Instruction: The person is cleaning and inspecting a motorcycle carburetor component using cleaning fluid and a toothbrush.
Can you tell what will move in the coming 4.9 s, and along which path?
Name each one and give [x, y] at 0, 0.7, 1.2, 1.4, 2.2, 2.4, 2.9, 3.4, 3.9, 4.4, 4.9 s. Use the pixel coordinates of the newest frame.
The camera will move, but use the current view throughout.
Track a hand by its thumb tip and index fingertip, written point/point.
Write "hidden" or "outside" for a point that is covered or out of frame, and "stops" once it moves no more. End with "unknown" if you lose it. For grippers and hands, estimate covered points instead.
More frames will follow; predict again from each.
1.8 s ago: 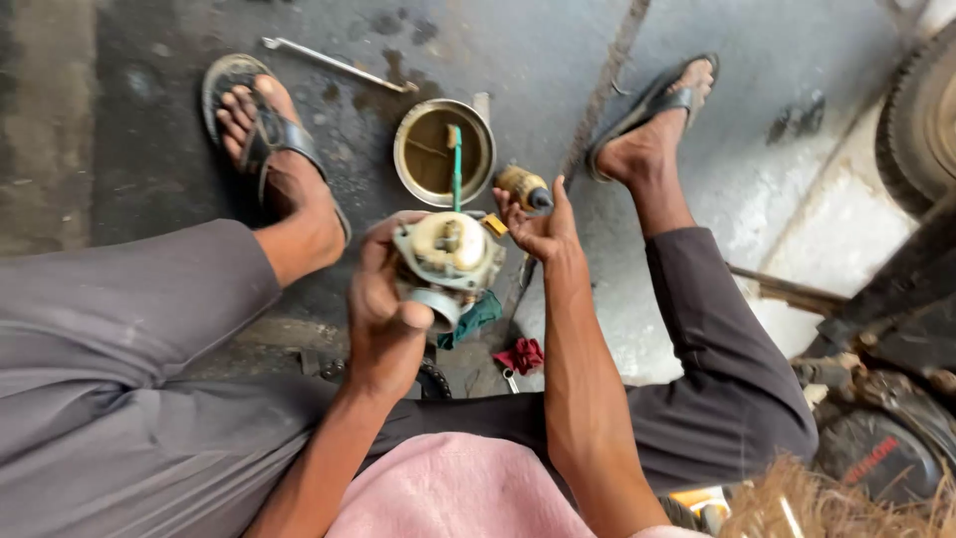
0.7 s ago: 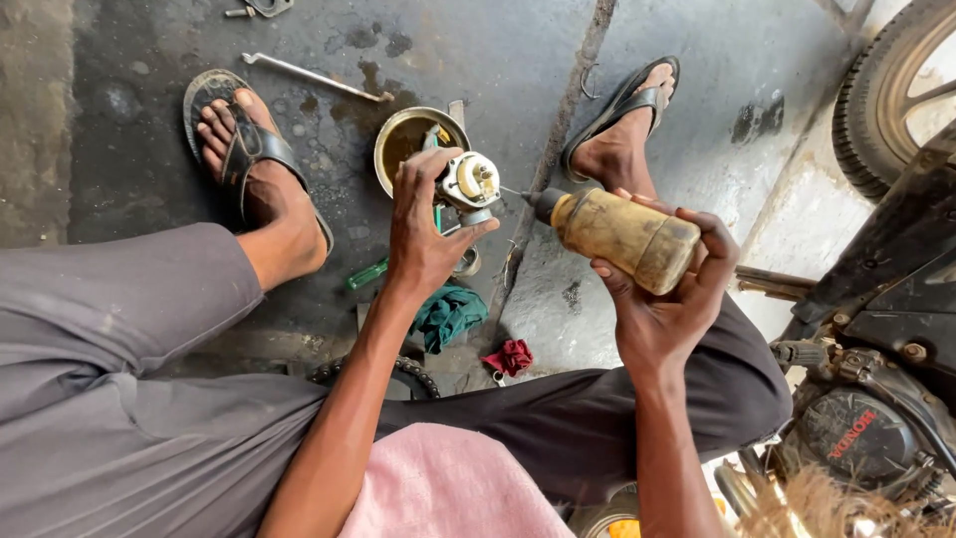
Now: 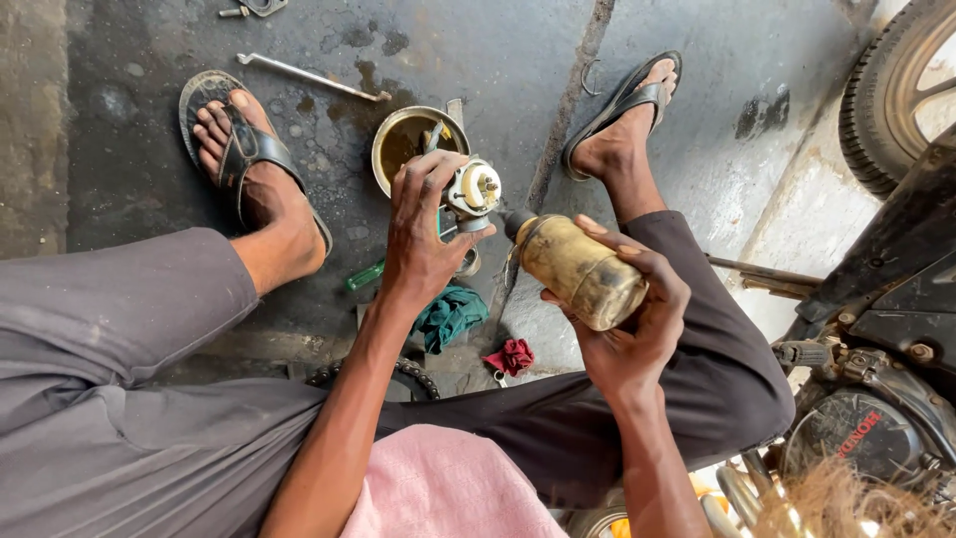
yellowed squeeze bottle with black nozzle: [577, 267] [605, 255] [600, 270] [601, 268] [592, 265] stops
left hand: [494, 233]/[463, 157] [497, 234]/[462, 156] [500, 238]/[463, 158] [494, 235]/[464, 165] [491, 237]/[476, 170] stops
right hand: [539, 296]/[625, 252] [565, 283]/[661, 241] [576, 297]/[670, 248] [565, 299]/[666, 257] [556, 291]/[652, 248] stops

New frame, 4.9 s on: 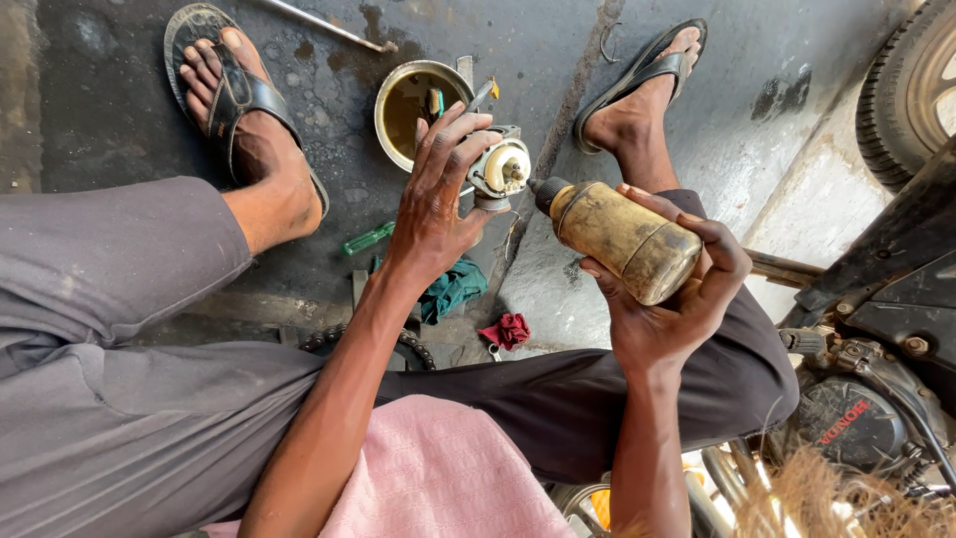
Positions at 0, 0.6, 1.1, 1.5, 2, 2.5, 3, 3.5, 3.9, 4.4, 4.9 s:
metal carburetor body with white float: [497, 167] [498, 165] [494, 161] [469, 153] [474, 160] [477, 162] [466, 157] [468, 152] [471, 149] [480, 159] [488, 167]
yellowed squeeze bottle with black nozzle: [621, 239] [626, 234] [631, 232] [627, 240] [607, 249] [601, 257] [581, 277] [588, 280] [604, 263] [637, 257] [622, 265]
left hand: [509, 210]/[498, 138] [508, 208]/[498, 138] [514, 210]/[490, 128] [453, 154]/[462, 138] [435, 139]/[492, 160] [437, 136]/[489, 160] [421, 130]/[487, 141] [423, 132]/[487, 134] [436, 139]/[479, 127] [508, 204]/[473, 132] [517, 213]/[478, 132]
right hand: [577, 264]/[684, 227] [584, 260]/[706, 223] [585, 256]/[703, 218] [584, 269]/[693, 230] [567, 276]/[675, 238] [563, 282]/[661, 243] [547, 297]/[641, 262] [544, 301]/[637, 270] [557, 283]/[649, 260] [593, 279]/[699, 246] [590, 285]/[697, 254]

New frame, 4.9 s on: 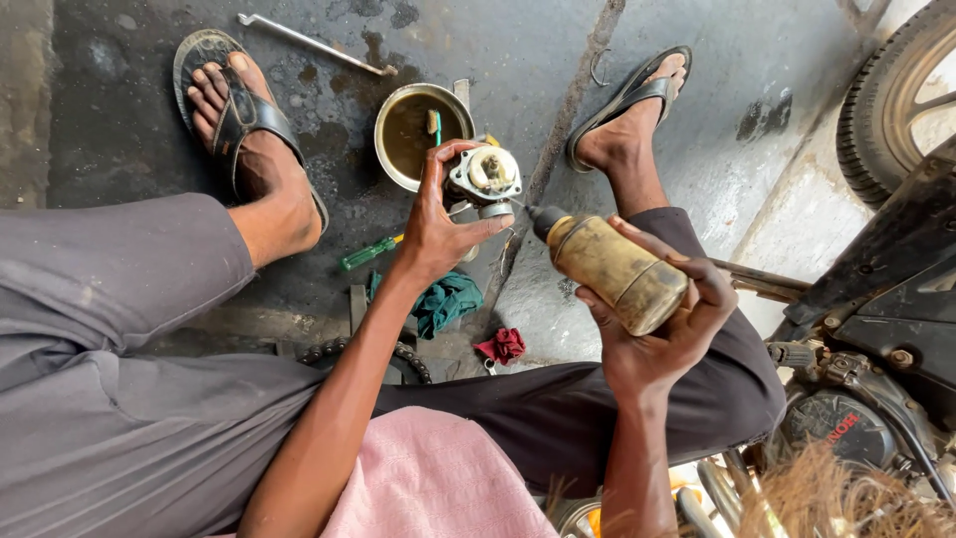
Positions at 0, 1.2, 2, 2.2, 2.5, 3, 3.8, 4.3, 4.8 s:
metal carburetor body with white float: [485, 178] [455, 166] [453, 158] [466, 158] [458, 161] [474, 168] outside outside outside
yellowed squeeze bottle with black nozzle: [614, 271] [601, 281] [621, 282] [636, 249] [617, 235] [563, 244] [515, 219] stops
left hand: [513, 222]/[476, 145] [411, 148]/[474, 151] [409, 154]/[471, 148] [451, 175]/[474, 148] [463, 171]/[465, 151] [502, 198]/[453, 133] [361, 50]/outside [352, 41]/outside [368, 45]/outside
right hand: [583, 290]/[684, 260] [554, 300]/[644, 258] [567, 299]/[663, 267] [628, 258]/[681, 228] [661, 222]/[626, 208] [579, 216]/[550, 222] [502, 204]/[518, 211] [515, 200]/[530, 205] [517, 197]/[532, 201]

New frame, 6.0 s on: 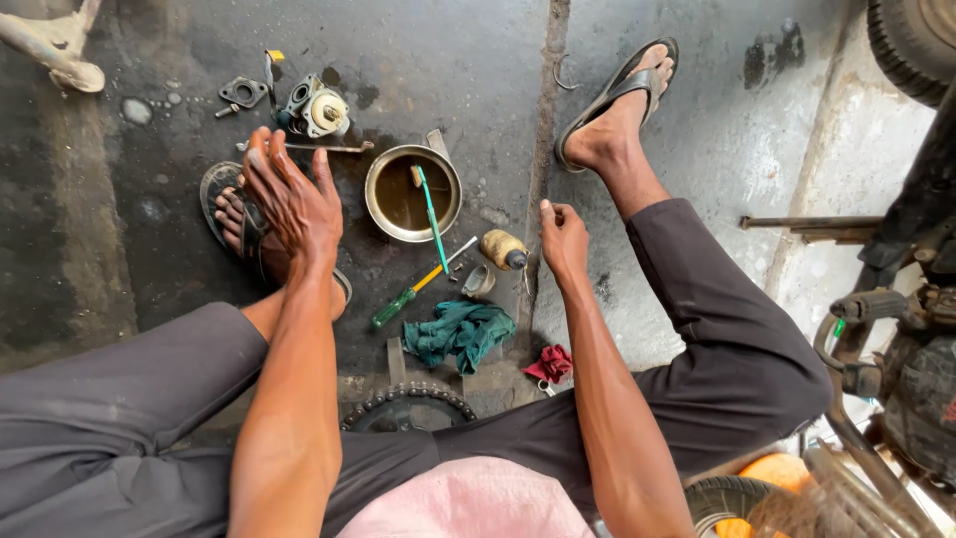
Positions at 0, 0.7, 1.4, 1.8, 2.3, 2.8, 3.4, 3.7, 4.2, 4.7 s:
small metal carburetor float bowl: [478, 281] [467, 282] [384, 240] [380, 226] [376, 225] [395, 208] [425, 230] [426, 231] [416, 224] [427, 208]
green toothbrush: [432, 220] [432, 220] [432, 220] [429, 223] [448, 230] [401, 247] [446, 258] [416, 285] [427, 260] [401, 270]
left hand: [321, 151]/[275, 131] [404, 258]/[408, 273] [371, 196]/[399, 208] [371, 189]/[399, 198] [369, 184]/[387, 195] [410, 165]/[420, 177] [427, 188]/[436, 203] [437, 187]/[443, 204] [425, 162]/[444, 180] [438, 163]/[453, 171]
right hand: [543, 201]/[547, 210] [462, 276]/[479, 302] [456, 220]/[461, 234] [458, 242]/[471, 246] [480, 256]/[482, 234] [443, 265]/[430, 257] [474, 271]/[479, 265] [463, 262]/[460, 252] [476, 242]/[481, 234] [454, 252]/[459, 254]

